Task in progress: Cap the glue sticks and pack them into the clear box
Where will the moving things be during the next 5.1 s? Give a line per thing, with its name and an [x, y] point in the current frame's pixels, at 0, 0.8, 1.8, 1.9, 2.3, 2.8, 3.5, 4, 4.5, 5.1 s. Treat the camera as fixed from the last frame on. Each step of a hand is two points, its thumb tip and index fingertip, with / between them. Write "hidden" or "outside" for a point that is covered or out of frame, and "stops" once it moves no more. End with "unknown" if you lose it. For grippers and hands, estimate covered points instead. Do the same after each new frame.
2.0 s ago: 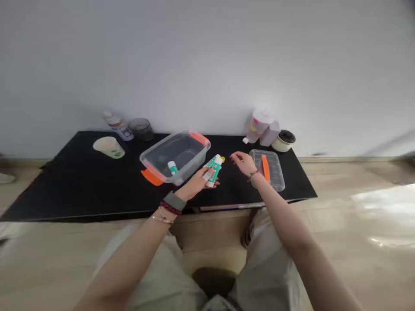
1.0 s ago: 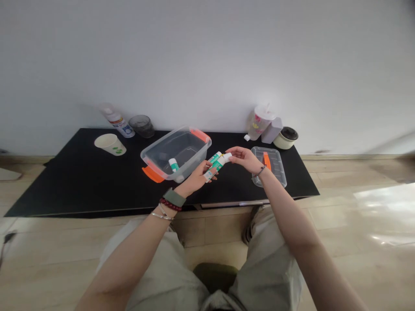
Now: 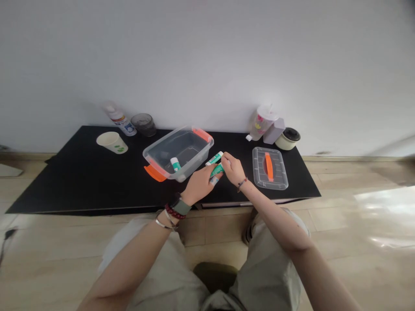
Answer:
green glue stick: [217, 172] [218, 170] [219, 173] [219, 170] [220, 174] [218, 170] [211, 160] [186, 147] [179, 164] [177, 164]
white glue stick cap: hidden hidden hidden [227, 163] [224, 159] [220, 155] [200, 153] [178, 135] hidden hidden
left hand: [220, 175]/[220, 168] [222, 174]/[221, 168] [222, 177]/[219, 170] [222, 172]/[219, 171] [224, 170]/[223, 177] [221, 169]/[214, 153] [203, 153]/[200, 151] [183, 136]/[180, 132] [186, 158]/[181, 157] [198, 149]/[198, 146]
right hand: [222, 158]/[226, 165] [223, 156]/[227, 165] [222, 156]/[225, 167] [228, 148]/[225, 163] [224, 154]/[220, 155] [222, 158]/[222, 150] [215, 170]/[212, 162] [219, 167]/[216, 155] [218, 171]/[215, 161] [229, 165]/[225, 162]

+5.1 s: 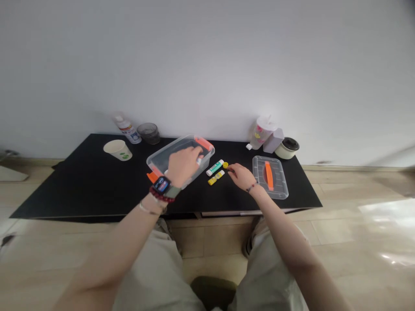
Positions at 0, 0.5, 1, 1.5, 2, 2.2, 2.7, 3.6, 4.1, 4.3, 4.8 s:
green glue stick: [215, 168] [215, 168] [209, 167] [212, 165] [216, 172] [214, 172] [213, 172] [211, 187] [210, 196] [212, 190] [215, 188]
white glue stick cap: [249, 146] [249, 146] [249, 146] [249, 146] hidden hidden hidden [226, 175] [226, 185] [226, 182] hidden
left hand: [200, 157]/[200, 154] [210, 183]/[211, 184] [210, 180]/[211, 168] [213, 179]/[211, 165] [217, 179]/[217, 182] [222, 184]/[218, 183] [222, 188]/[219, 182] [218, 180]/[221, 189] [222, 187]/[224, 197] [224, 186]/[223, 194] [226, 187]/[223, 191]
right hand: [229, 173]/[226, 170] [219, 166]/[214, 165] [215, 165]/[213, 165] [216, 167]/[212, 163] [243, 148]/[241, 143] [248, 152]/[246, 145] [243, 151]/[242, 149] [223, 177]/[224, 172] [224, 173]/[228, 182] [225, 170]/[226, 181] [222, 170]/[225, 181]

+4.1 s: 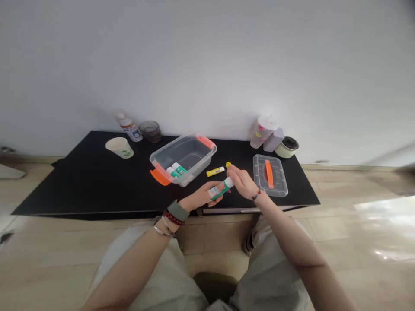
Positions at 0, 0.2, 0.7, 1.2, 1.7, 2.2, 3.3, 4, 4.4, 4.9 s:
green glue stick: [219, 190] [220, 186] [221, 185] [223, 181] [222, 182] [222, 182] [189, 160] hidden hidden [186, 165]
white glue stick cap: [229, 182] [229, 179] hidden hidden hidden hidden [187, 151] hidden hidden [182, 161]
left hand: [226, 184]/[227, 194] [227, 184]/[225, 191] [228, 184]/[225, 189] [229, 182]/[224, 179] [230, 183]/[226, 181] [230, 181]/[229, 181] [193, 159]/[189, 149] [191, 166]/[186, 162] [204, 156]/[206, 152] [209, 180]/[212, 174]
right hand: [228, 170]/[231, 180] [228, 168]/[229, 178] [225, 168]/[228, 179] [230, 166]/[230, 175] [228, 167]/[228, 177] [227, 167]/[230, 177] [224, 174]/[221, 163] [226, 174]/[221, 164] [233, 164]/[230, 163] [218, 173]/[215, 170]

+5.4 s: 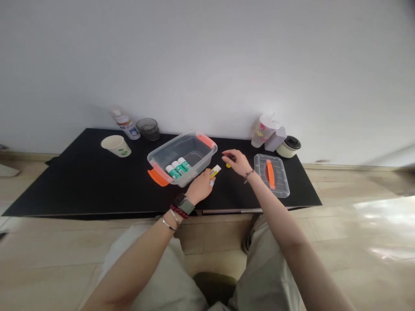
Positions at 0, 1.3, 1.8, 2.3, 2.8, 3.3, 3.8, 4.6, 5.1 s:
yellow glue stick: [214, 173] [222, 184] [225, 185] [227, 184] [228, 180] [227, 182] [226, 186] [198, 145] [198, 155]
yellow glue stick cap: [228, 164] [232, 178] [234, 177] [233, 175] [232, 176] [231, 179] [218, 165] [194, 139] hidden
left hand: [213, 179]/[212, 175] [225, 183]/[224, 188] [231, 180]/[231, 188] [232, 178]/[230, 188] [231, 181]/[226, 183] [230, 183]/[226, 185] [233, 178]/[230, 188] [199, 146]/[196, 141] unknown
right hand: [223, 159]/[221, 155] [229, 182]/[228, 177] [232, 166]/[234, 178] [230, 164]/[231, 178] [232, 164]/[227, 164] [232, 169]/[225, 169] [228, 165]/[228, 174] [236, 161]/[233, 157] [229, 165]/[230, 161]

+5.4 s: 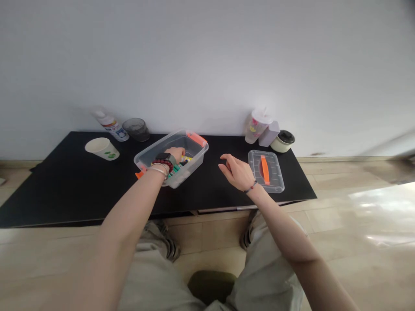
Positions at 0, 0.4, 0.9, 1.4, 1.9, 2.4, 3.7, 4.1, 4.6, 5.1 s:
yellow glue stick: [187, 159] [184, 161] [196, 166] [219, 176] [219, 176] [219, 176] [219, 176] hidden hidden hidden
clear box with orange latches: [172, 158] [172, 158] [172, 158] [181, 160] [208, 165] [212, 165] stops
clear lid with orange handle: [265, 170] [265, 170] [265, 170] [265, 170] [265, 170] [265, 170] [234, 143] [212, 161] stops
left hand: [184, 162]/[185, 159] [182, 167]/[187, 162] [190, 154]/[189, 151] [174, 181]/[183, 172] [192, 184]/[202, 180] [199, 184]/[209, 181] [183, 162]/[186, 158] [176, 153]/[187, 161] [184, 161]/[182, 151] [188, 154]/[188, 144]
right hand: [220, 165]/[220, 160] [220, 165]/[220, 160] [223, 163]/[224, 159] [236, 157]/[237, 155] [244, 156]/[244, 159] [262, 166]/[269, 165] [235, 148]/[233, 141] [218, 162]/[212, 157] [221, 155]/[221, 145] [226, 152]/[229, 142]

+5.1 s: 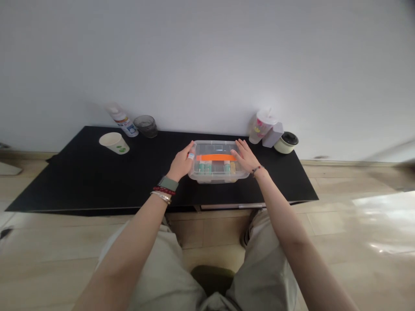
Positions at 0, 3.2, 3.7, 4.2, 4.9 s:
clear box with orange latches: [219, 164] [220, 164] [220, 164] [219, 161] [253, 210]
clear lid with orange handle: [219, 158] [221, 154] [221, 154] [219, 151] [254, 200]
white drawer: hidden hidden [257, 232] [252, 250] [261, 253]
left hand: [195, 151]/[194, 142] [213, 212]/[219, 209] [222, 236]/[225, 227] [222, 259]/[224, 253] [221, 261]/[223, 255]

